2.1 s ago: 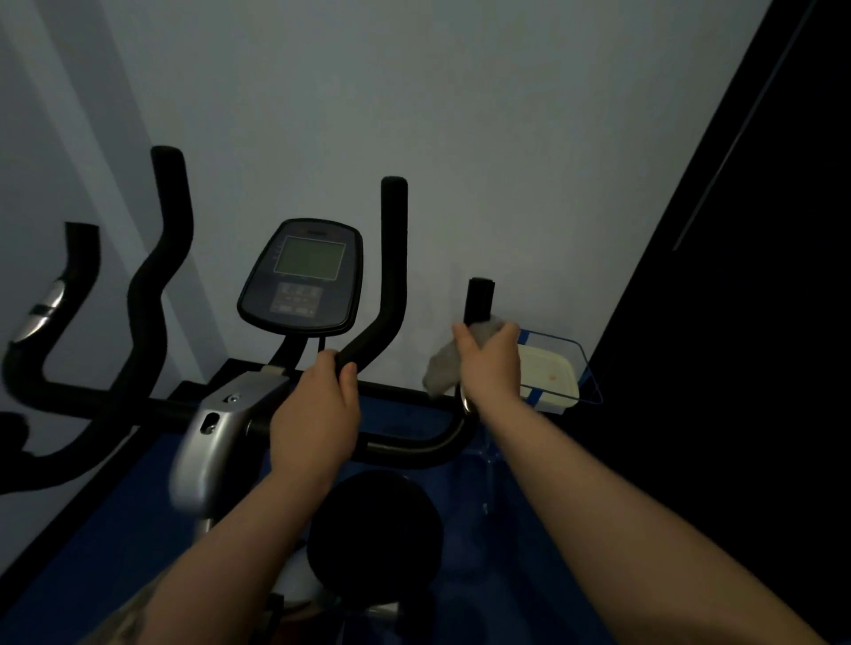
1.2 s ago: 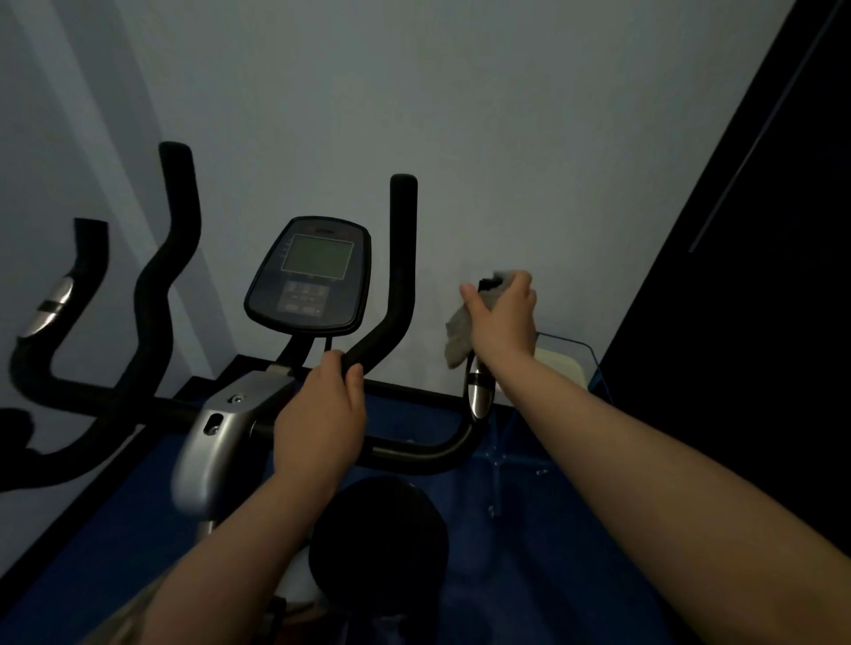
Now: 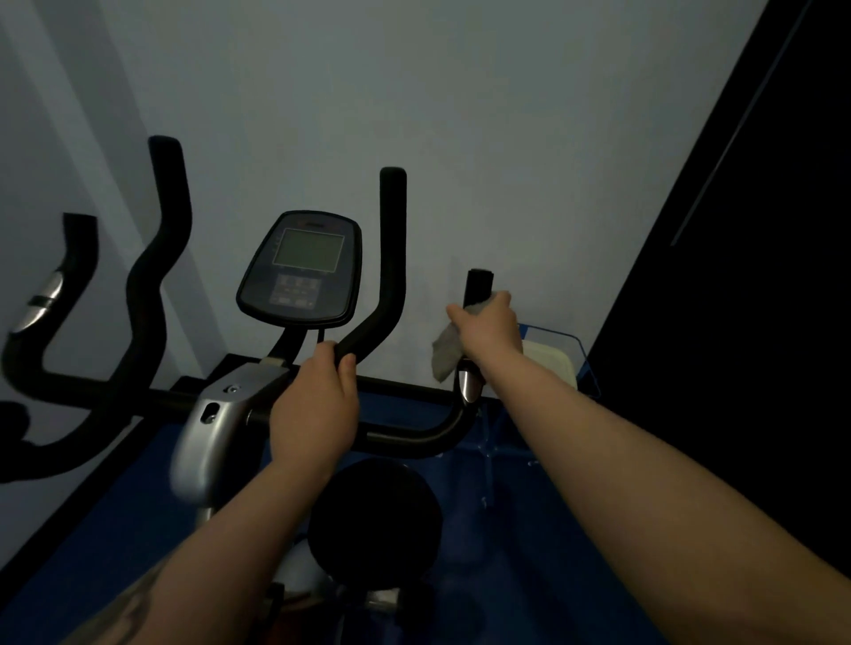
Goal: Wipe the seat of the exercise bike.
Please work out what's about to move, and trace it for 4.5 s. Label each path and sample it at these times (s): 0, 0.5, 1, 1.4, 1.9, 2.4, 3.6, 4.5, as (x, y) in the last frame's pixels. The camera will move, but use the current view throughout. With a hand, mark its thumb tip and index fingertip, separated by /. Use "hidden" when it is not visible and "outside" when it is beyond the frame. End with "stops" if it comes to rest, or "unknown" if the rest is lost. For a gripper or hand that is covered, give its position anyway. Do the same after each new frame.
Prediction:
grey cleaning cloth: (459, 339) (439, 417) (399, 421) (367, 436) (453, 572) outside outside outside
left hand: (345, 354)/(340, 362) (344, 352)/(343, 350) (301, 400)/(314, 365) (301, 396)/(318, 366) (298, 510)/(293, 447) outside outside outside
right hand: (450, 301)/(484, 300) (434, 402)/(448, 369) (377, 437)/(383, 422) (351, 400)/(352, 418) (481, 506)/(455, 519) outside outside outside

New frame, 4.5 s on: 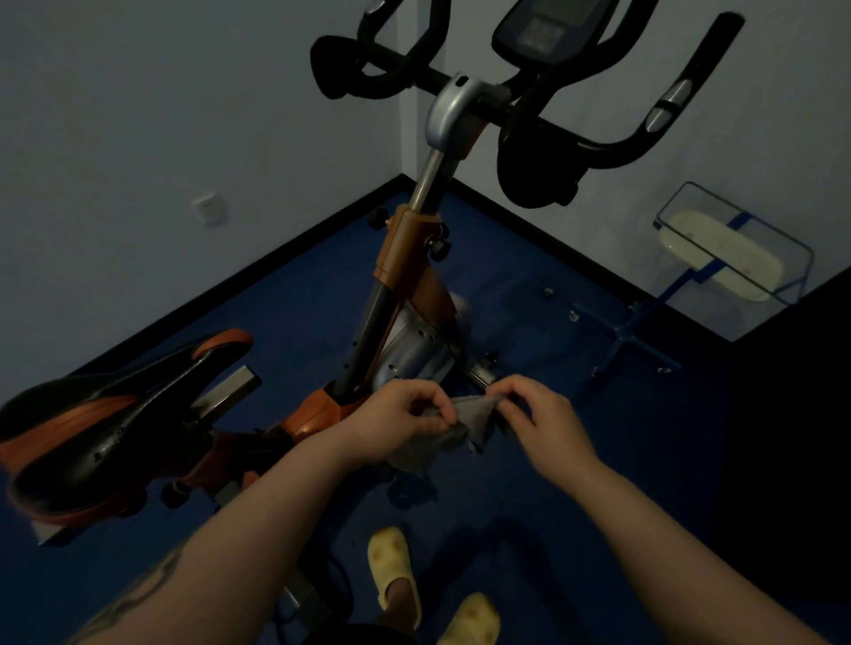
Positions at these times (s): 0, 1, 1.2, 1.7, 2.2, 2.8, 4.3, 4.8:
grey cleaning cloth: (449, 428) (451, 417) (453, 412) (466, 410) (440, 446) (356, 529) (35, 475) (85, 429)
left hand: (447, 422)/(453, 420) (459, 394)/(464, 382) (457, 402)/(466, 385) (437, 392)/(434, 391) (464, 497)/(475, 449) (256, 555)/(273, 536) (15, 477)/(38, 453) (20, 471)/(46, 454)
right hand: (498, 400)/(487, 400) (477, 414)/(473, 379) (461, 426)/(456, 404) (489, 402)/(496, 411) (461, 433)/(450, 426) (365, 502)/(364, 505) (3, 499)/(6, 484) (57, 439)/(101, 392)

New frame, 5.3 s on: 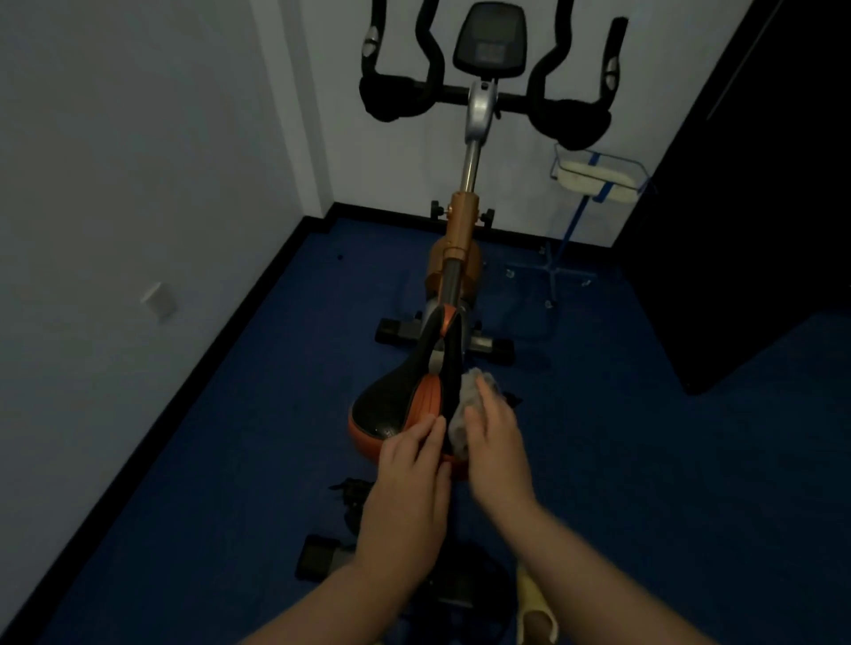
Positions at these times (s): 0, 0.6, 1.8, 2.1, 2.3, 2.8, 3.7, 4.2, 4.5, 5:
grey cleaning cloth: (469, 407) (457, 396) (450, 366) (447, 377) (418, 351) (437, 349) (436, 320) (419, 358) (419, 355) (423, 379)
left hand: (447, 463)/(446, 410) (431, 474)/(437, 422) (434, 443)/(443, 425) (448, 456)/(453, 423) (447, 457)/(443, 430) (434, 443)/(417, 433) (393, 444)/(386, 449) (399, 453)/(388, 444) (407, 440)/(392, 441) (409, 442)/(369, 438)
right hand: (471, 399)/(477, 364) (437, 422)/(433, 377) (436, 369)/(451, 327) (452, 412)/(419, 370) (415, 370)/(388, 338) (432, 374)/(411, 334) (432, 338)/(407, 324) (424, 386)/(382, 365) (418, 384)/(383, 365) (431, 420)/(387, 401)

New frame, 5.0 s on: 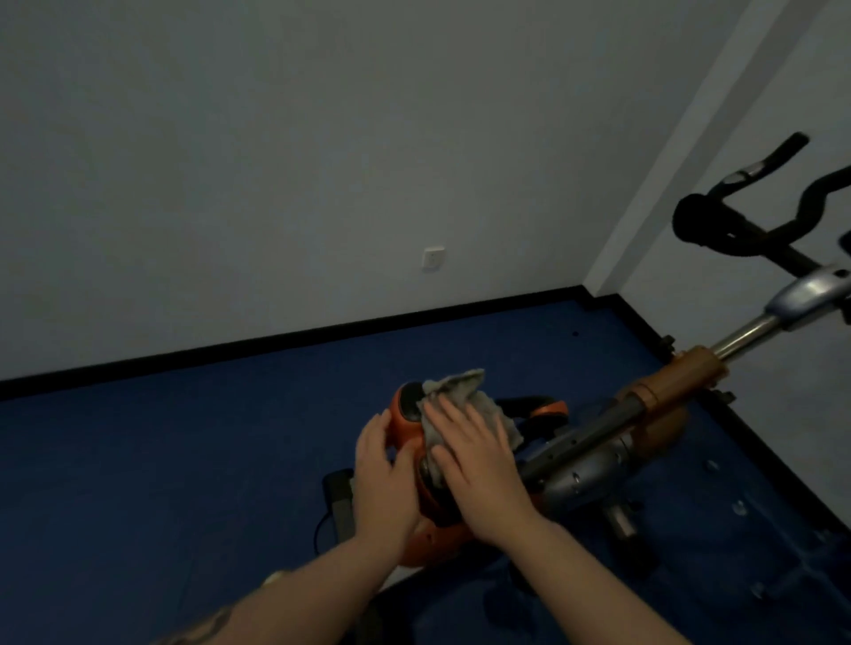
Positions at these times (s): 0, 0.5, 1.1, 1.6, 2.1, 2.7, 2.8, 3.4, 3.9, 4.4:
grey cleaning cloth: (463, 410) (439, 389) (424, 388) (440, 377) (472, 444) (480, 455) (495, 454) (499, 430) (513, 391) (497, 400)
left hand: (411, 435)/(397, 405) (372, 439)/(391, 408) (368, 426)/(391, 405) (385, 394)/(408, 377) (454, 388)/(477, 391) (457, 387)/(473, 390) (462, 391)/(471, 392) (470, 385)/(471, 394) (463, 375)/(465, 387) (441, 368)/(439, 388)
right hand: (436, 439)/(426, 393) (410, 414)/(404, 378) (394, 362)/(395, 370) (413, 378)/(417, 365) (429, 446)/(477, 428) (473, 440)/(520, 448) (494, 439)/(527, 452) (482, 423)/(537, 428) (493, 386)/(490, 385) (485, 375)/(478, 391)

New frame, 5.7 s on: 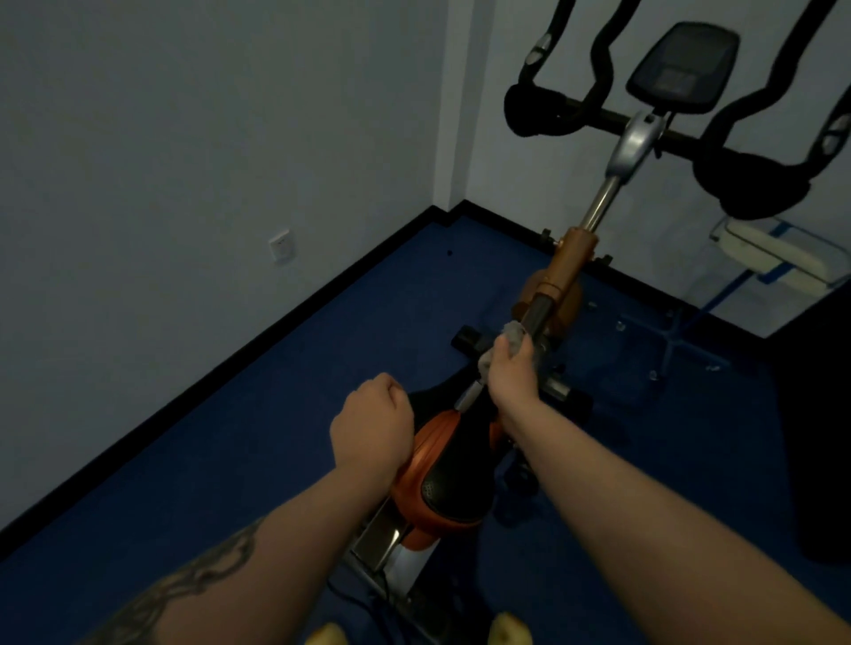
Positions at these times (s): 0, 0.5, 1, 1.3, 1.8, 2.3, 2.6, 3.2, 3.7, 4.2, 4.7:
grey cleaning cloth: (504, 348) (495, 374) (473, 419) (477, 410) (497, 461) (485, 436) (493, 392) (464, 372) (429, 400) (368, 422) (368, 468)
left hand: (387, 382)/(400, 398) (391, 384)/(409, 384) (411, 387)/(409, 403) (407, 385)/(423, 383) (400, 395)/(424, 389) (402, 397)/(425, 391) (400, 395)/(421, 391) (368, 420)/(367, 402) (382, 466)/(353, 444) (384, 464)/(353, 439) (457, 471)/(416, 491)
right hand: (503, 331)/(525, 323) (474, 372)/(519, 360) (434, 442)/(481, 407) (457, 412)/(501, 389) (501, 457)/(486, 449) (470, 427)/(487, 438) (497, 375)/(518, 389) (458, 354)/(453, 361) (398, 394)/(388, 392) (354, 426)/(335, 426) (362, 473)/(347, 477)

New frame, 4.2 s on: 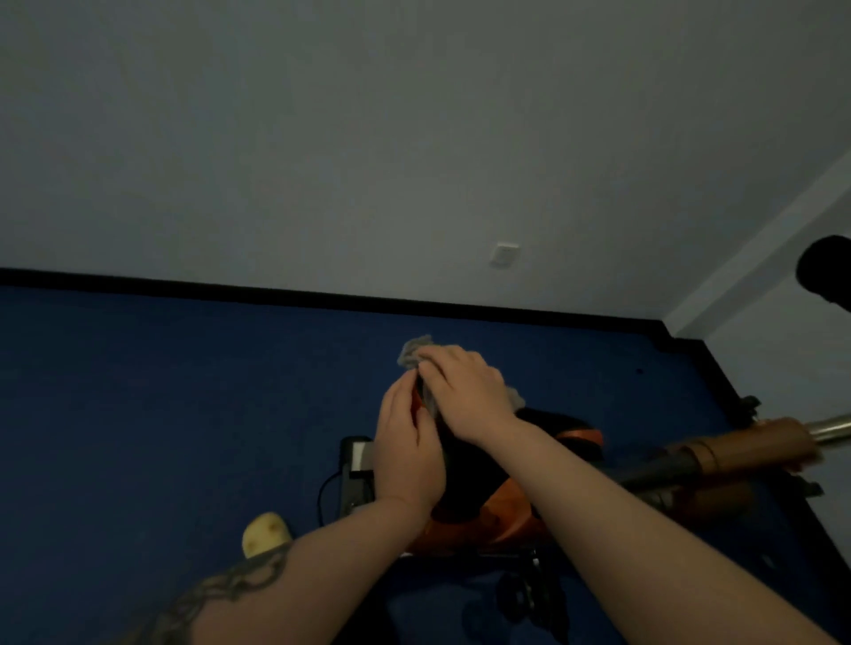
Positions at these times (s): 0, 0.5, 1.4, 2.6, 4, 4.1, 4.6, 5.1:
grey cleaning cloth: (439, 368) (411, 395) (413, 384) (531, 405) (453, 412) (462, 402) (458, 457) (465, 486)
left hand: (421, 398)/(419, 365) (461, 454)/(423, 444) (457, 457)/(429, 431) (481, 377)/(488, 376) (454, 362)/(483, 379) (454, 359)/(482, 380) (490, 374)/(484, 387) (489, 376)/(481, 391)
right hand: (427, 358)/(418, 352) (404, 390)/(394, 388) (396, 363)/(406, 384) (527, 413)/(532, 404) (414, 419)/(469, 398) (427, 402)/(481, 389) (450, 444)/(502, 466) (459, 463)/(481, 492)

